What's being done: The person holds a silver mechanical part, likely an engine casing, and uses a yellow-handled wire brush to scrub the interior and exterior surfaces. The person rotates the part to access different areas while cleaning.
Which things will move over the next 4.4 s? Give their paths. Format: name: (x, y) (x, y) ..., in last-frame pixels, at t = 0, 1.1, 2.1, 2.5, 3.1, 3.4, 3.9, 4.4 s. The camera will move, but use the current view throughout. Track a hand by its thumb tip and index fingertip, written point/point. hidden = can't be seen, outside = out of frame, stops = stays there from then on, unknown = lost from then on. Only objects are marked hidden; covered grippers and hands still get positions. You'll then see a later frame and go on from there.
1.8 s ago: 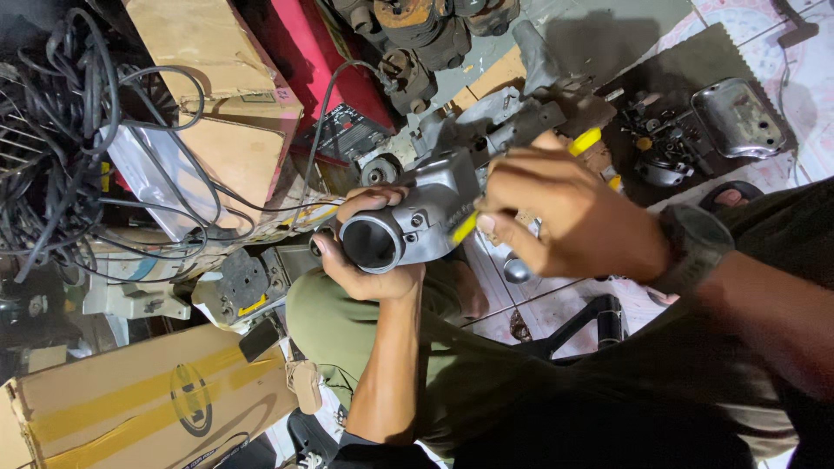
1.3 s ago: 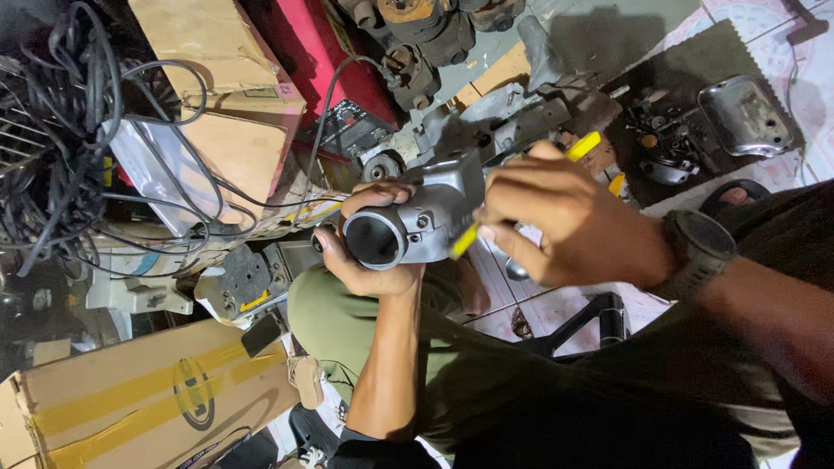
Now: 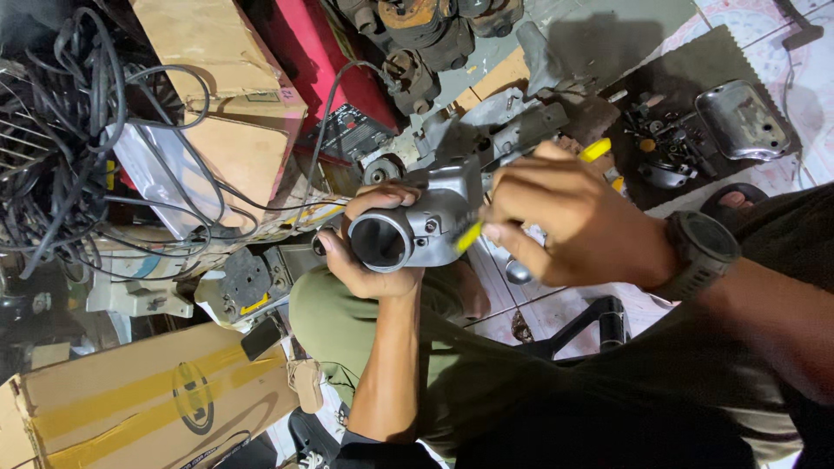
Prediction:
silver metal casing: (425, 212) (433, 203) (444, 198) (439, 199) (430, 198) (433, 196) (435, 199) (437, 202)
yellow-handled wire brush: (530, 197) (536, 198) (557, 185) (569, 174) (566, 173) (561, 175) (547, 187) (547, 191)
left hand: (325, 243)/(398, 213) (360, 232)/(419, 195) (378, 226)/(427, 191) (375, 235)/(425, 195) (353, 252)/(411, 210) (350, 250)/(409, 211) (339, 249)/(402, 212) (337, 253)/(402, 219)
right hand: (491, 231)/(498, 236) (487, 232)/(511, 236) (502, 218)/(523, 238) (510, 206)/(540, 218) (516, 214)/(537, 220) (511, 212)/(535, 219) (505, 225)/(522, 228) (507, 229)/(519, 232)

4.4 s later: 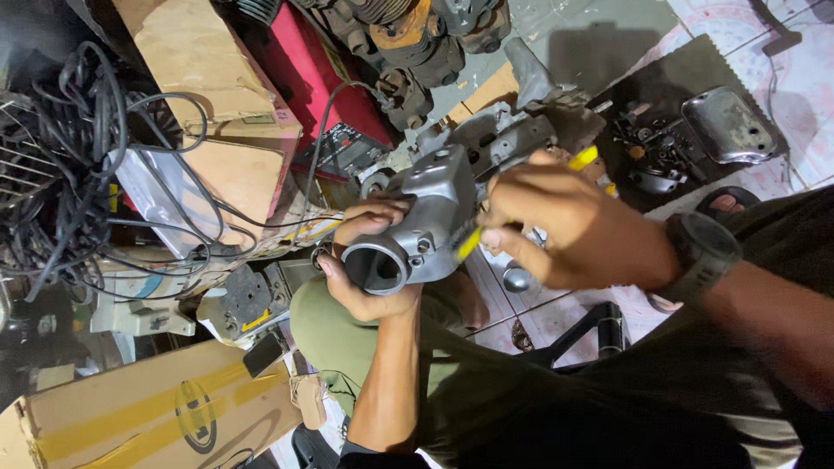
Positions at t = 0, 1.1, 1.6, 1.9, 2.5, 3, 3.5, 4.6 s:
silver metal casing: (421, 216) (456, 209) (468, 183) (463, 180) (431, 177) (437, 183) (437, 183) (449, 195)
yellow-handled wire brush: (525, 202) (507, 200) (542, 165) (528, 162) (531, 158) (545, 153) (557, 149) (551, 173)
left hand: (325, 269)/(387, 233) (444, 345)/(472, 263) (411, 212)/(405, 147) (412, 201)/(454, 168) (385, 196)/(431, 167) (392, 202)/(438, 169) (389, 210)/(433, 170) (392, 204)/(445, 162)
right hand: (489, 240)/(501, 243) (516, 180)/(500, 184) (526, 167)/(509, 160) (521, 156)/(515, 152) (515, 175)/(501, 171) (511, 185)/(508, 178) (518, 177)/(521, 179) (498, 203)/(522, 212)

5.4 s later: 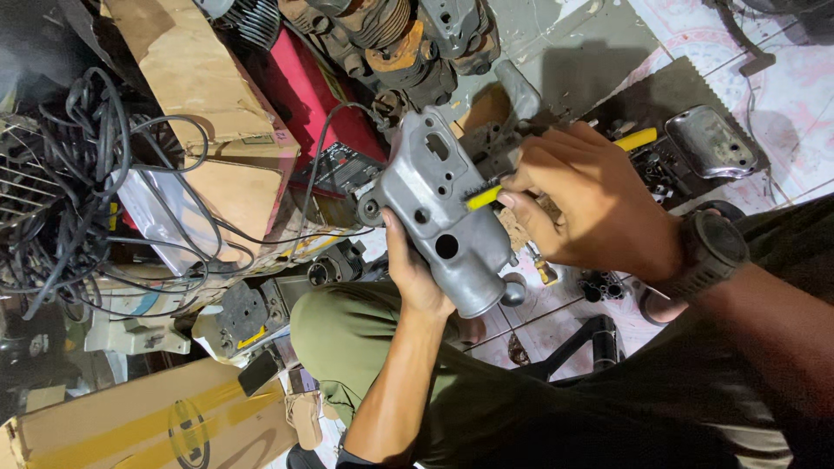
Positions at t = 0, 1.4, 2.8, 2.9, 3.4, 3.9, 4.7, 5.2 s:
yellow-handled wire brush: (559, 169) (552, 177) (553, 189) (544, 198) (557, 182) (551, 196) (539, 205) (534, 212)
left hand: (386, 221)/(436, 181) (379, 222)/(422, 175) (377, 221)/(428, 176) (384, 219)/(434, 178) (387, 218)/(448, 181) (402, 211)/(460, 177) (393, 216)/(457, 181) (403, 213)/(456, 192)
right hand: (512, 194)/(519, 197) (510, 197)/(515, 198) (498, 213)/(525, 229) (486, 222)/(514, 235) (502, 206)/(524, 223) (489, 221)/(508, 233) (482, 228)/(508, 238) (483, 236)/(502, 245)

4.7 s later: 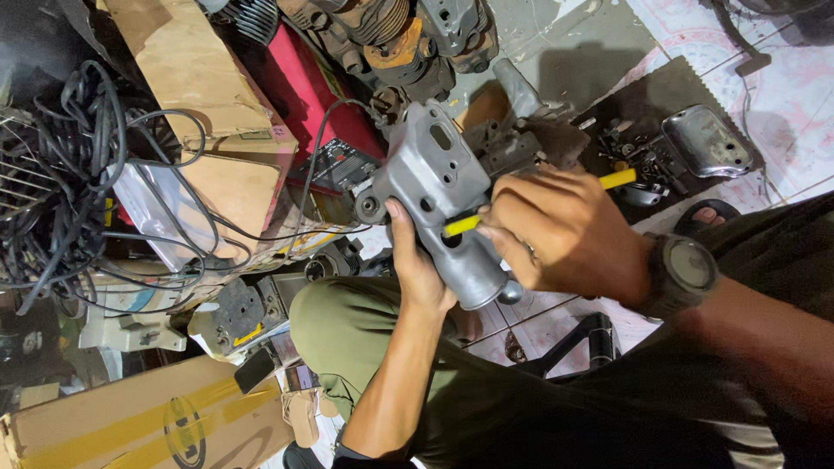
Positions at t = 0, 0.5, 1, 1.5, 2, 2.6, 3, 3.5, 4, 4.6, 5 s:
yellow-handled wire brush: (538, 202) (534, 209) (561, 174) (561, 182) (565, 182) (583, 155) (582, 159) (559, 180) (558, 187) (554, 190) (560, 184)
left hand: (392, 212)/(456, 178) (402, 210)/(455, 190) (380, 208)/(423, 168) (387, 212)/(439, 171) (395, 213)/(456, 176) (370, 212)/(401, 163) (373, 214)/(399, 172) (395, 213)/(452, 175) (402, 211)/(446, 169) (402, 214)/(452, 179) (385, 219)/(434, 174)
right hand: (481, 225)/(507, 235) (483, 233)/(501, 242) (521, 189)/(539, 195) (507, 207)/(523, 218) (517, 201)/(528, 220) (537, 176)/(554, 177) (523, 185)/(534, 194) (505, 205)/(522, 225) (498, 214)/(532, 230) (494, 217)/(530, 228) (503, 211)/(534, 220)

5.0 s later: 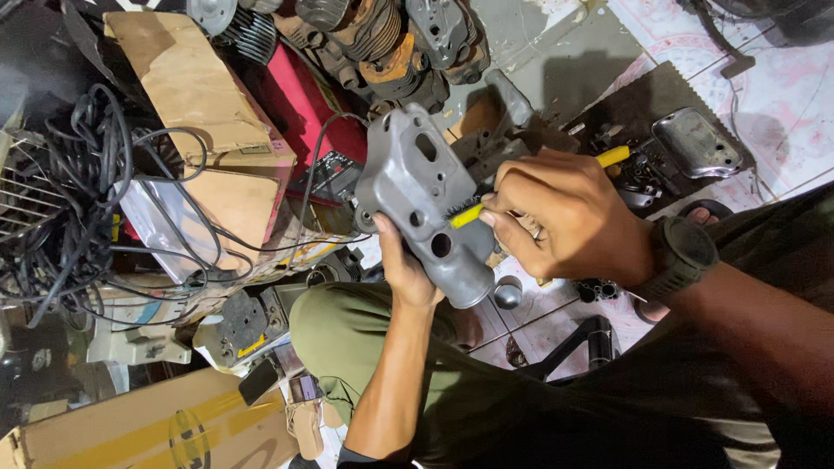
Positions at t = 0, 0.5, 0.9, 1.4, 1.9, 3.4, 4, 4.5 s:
yellow-handled wire brush: (538, 186) (534, 194) (534, 199) (522, 209) (530, 198) (546, 167) (521, 212) (513, 222)
left hand: (378, 225)/(424, 182) (393, 228)/(417, 188) (374, 234)/(407, 193) (383, 229)/(426, 184) (385, 233)/(416, 197) (368, 227)/(399, 177) (360, 222)/(393, 177) (382, 217)/(428, 181)
right hand: (486, 214)/(516, 221) (480, 220)/(513, 231) (480, 222)/(510, 232) (472, 232)/(503, 242) (482, 220)/(509, 230) (522, 165)/(546, 173) (490, 221)/(498, 221) (477, 230)/(482, 237)

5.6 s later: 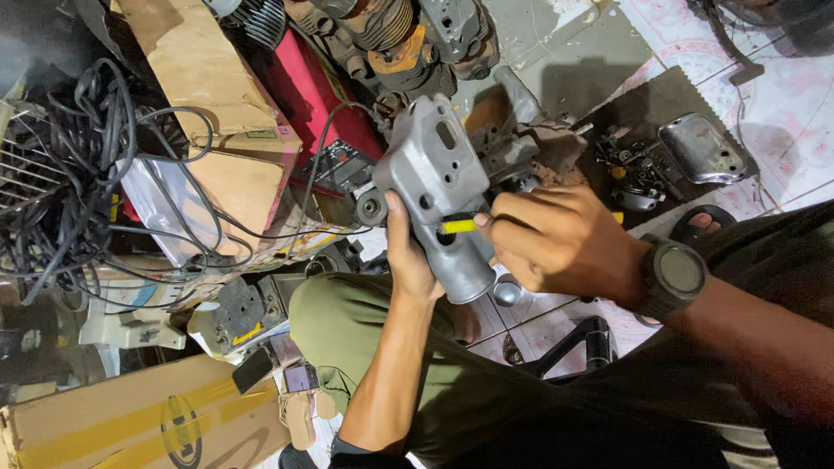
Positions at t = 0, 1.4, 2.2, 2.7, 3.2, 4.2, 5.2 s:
silver metal casing: (437, 199) (454, 202) (464, 202) (461, 201) (455, 201) (467, 206) (442, 203)
yellow-handled wire brush: (530, 221) (546, 208) (542, 210) (534, 214) (539, 212) (536, 223) (568, 200)
left hand: (401, 197)/(443, 169) (419, 192)/(463, 175) (418, 186)/(475, 181) (412, 186)/(469, 184) (404, 191)/(459, 178) (420, 196)/(471, 194) (376, 190)/(427, 166)
right hand: (492, 233)/(509, 250) (502, 226)/(520, 244) (504, 229)/(513, 249) (492, 236)/(510, 251) (501, 234)/(514, 247) (496, 243)/(518, 256) (529, 216)/(531, 220)

